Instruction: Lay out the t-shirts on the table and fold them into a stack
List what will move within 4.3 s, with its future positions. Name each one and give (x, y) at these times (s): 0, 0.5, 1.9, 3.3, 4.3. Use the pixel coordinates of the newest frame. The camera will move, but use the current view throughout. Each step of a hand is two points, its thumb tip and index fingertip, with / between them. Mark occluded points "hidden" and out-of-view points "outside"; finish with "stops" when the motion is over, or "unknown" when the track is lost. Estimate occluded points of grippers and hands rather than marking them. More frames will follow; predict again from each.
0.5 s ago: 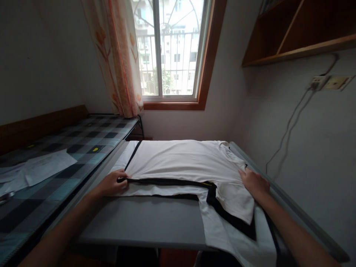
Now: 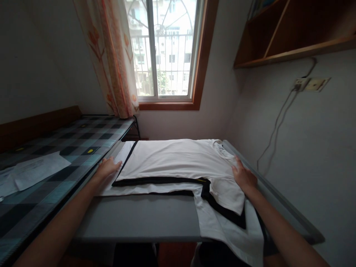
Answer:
cream white t-shirt: (177, 160) (176, 160) (166, 158) (169, 160) (165, 158)
black t-shirt with yellow logo: (175, 180) (175, 180) (164, 175) (162, 169) (162, 169)
large white t-shirt: (172, 188) (172, 187) (161, 183) (147, 185) (147, 185)
large black t-shirt: (181, 193) (181, 193) (167, 188) stops
left hand: (121, 161)/(113, 160) (131, 159)/(120, 153) (118, 156)/(114, 155) (155, 160)/(155, 154) (191, 177)/(202, 176)
right hand: (233, 166)/(237, 157) (233, 167)/(232, 159) (219, 162)/(221, 156) (204, 158)/(205, 153) (220, 149)/(218, 151)

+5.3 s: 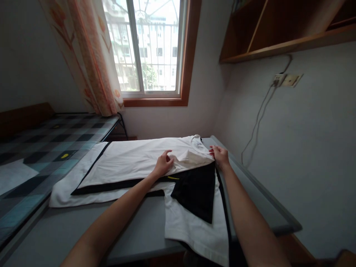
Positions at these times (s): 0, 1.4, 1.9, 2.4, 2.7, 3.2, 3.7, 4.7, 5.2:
left hand: (175, 159)/(174, 153) (178, 165)/(179, 164) (178, 166)/(176, 167) (180, 175)/(183, 171) (181, 176)/(184, 173) (180, 169)/(183, 166) (180, 171)/(182, 165) (134, 175)/(137, 176) (123, 178)/(136, 173)
right hand: (212, 145)/(208, 147) (188, 158)/(188, 152) (200, 155)/(203, 158) (203, 158)/(204, 157) (208, 163)/(208, 161) (180, 162)/(179, 155) (189, 159)/(192, 152) (181, 161)/(184, 163) (197, 172)/(194, 166)

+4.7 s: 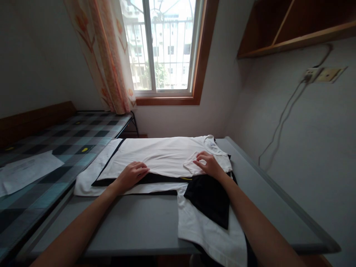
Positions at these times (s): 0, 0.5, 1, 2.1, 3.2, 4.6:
left hand: (147, 173)/(150, 173) (137, 175)/(149, 170) (109, 162)/(111, 158) (110, 157)/(107, 155) (96, 172)/(93, 169) unknown
right hand: (194, 162)/(197, 164) (211, 174)/(208, 167) (230, 174)/(220, 165) (229, 163)/(225, 163) (241, 178)/(236, 177) (221, 159)/(223, 161)

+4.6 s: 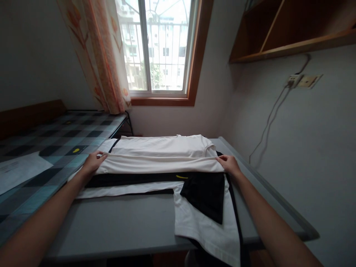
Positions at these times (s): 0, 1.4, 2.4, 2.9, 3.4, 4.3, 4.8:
cream white t-shirt: (161, 156) (162, 156) (163, 157) (163, 166) (165, 169) (166, 173) (163, 175)
black t-shirt with yellow logo: (159, 178) (159, 178) (160, 179) (159, 194) (160, 200) stops
large white t-shirt: (156, 186) (156, 186) (156, 186) (155, 204) (155, 211) (154, 215) (154, 215)
large black t-shirt: (162, 191) (162, 191) (162, 191) (161, 211) (162, 220) stops
right hand: (215, 158)/(216, 160) (221, 154)/(223, 156) (210, 157)/(214, 154) (217, 167)/(219, 166) (217, 161)/(225, 154) (193, 135)/(195, 136) (189, 134)/(192, 128)

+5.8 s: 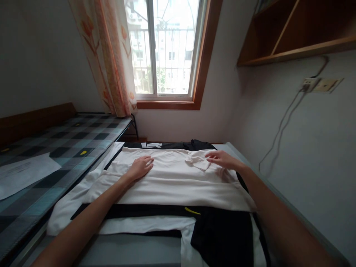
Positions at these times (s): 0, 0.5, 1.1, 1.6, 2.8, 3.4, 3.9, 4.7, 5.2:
left hand: (153, 164)/(155, 160) (187, 153)/(187, 150) (193, 155)/(192, 152) (192, 156)/(190, 151) (186, 156)/(190, 153) (196, 159)/(199, 157) (187, 153)/(186, 154) (129, 151)/(130, 150) (122, 148)/(123, 149)
right hand: (207, 160)/(205, 160) (206, 158)/(206, 152) (205, 159)/(205, 158) (205, 162)/(200, 162) (216, 159)/(213, 155) (207, 157)/(205, 152) (206, 161)/(205, 156) (215, 155)/(213, 153) (219, 154)/(217, 153)

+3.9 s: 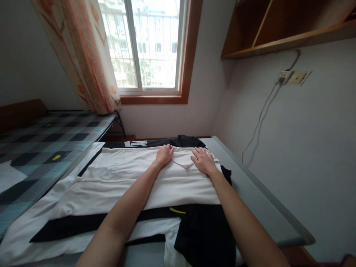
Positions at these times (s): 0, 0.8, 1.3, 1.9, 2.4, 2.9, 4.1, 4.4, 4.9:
cream white t-shirt: (155, 176) (158, 175) (157, 175) (153, 183) stops
left hand: (174, 149)/(172, 150) (110, 152)/(112, 151) (101, 150)/(102, 150) (80, 178)/(84, 176) (76, 184)/(82, 181) (79, 186)/(82, 185) (146, 181)/(144, 163) (146, 189)/(143, 166) (147, 185)/(144, 165)
right hand: (192, 156)/(191, 151) (201, 149)/(199, 147) (204, 148)/(203, 148) (216, 175)/(213, 174) (219, 174)/(215, 173) (219, 175)/(216, 174) (194, 176)/(196, 164) (192, 179)/(195, 163) (191, 177)/(194, 162)

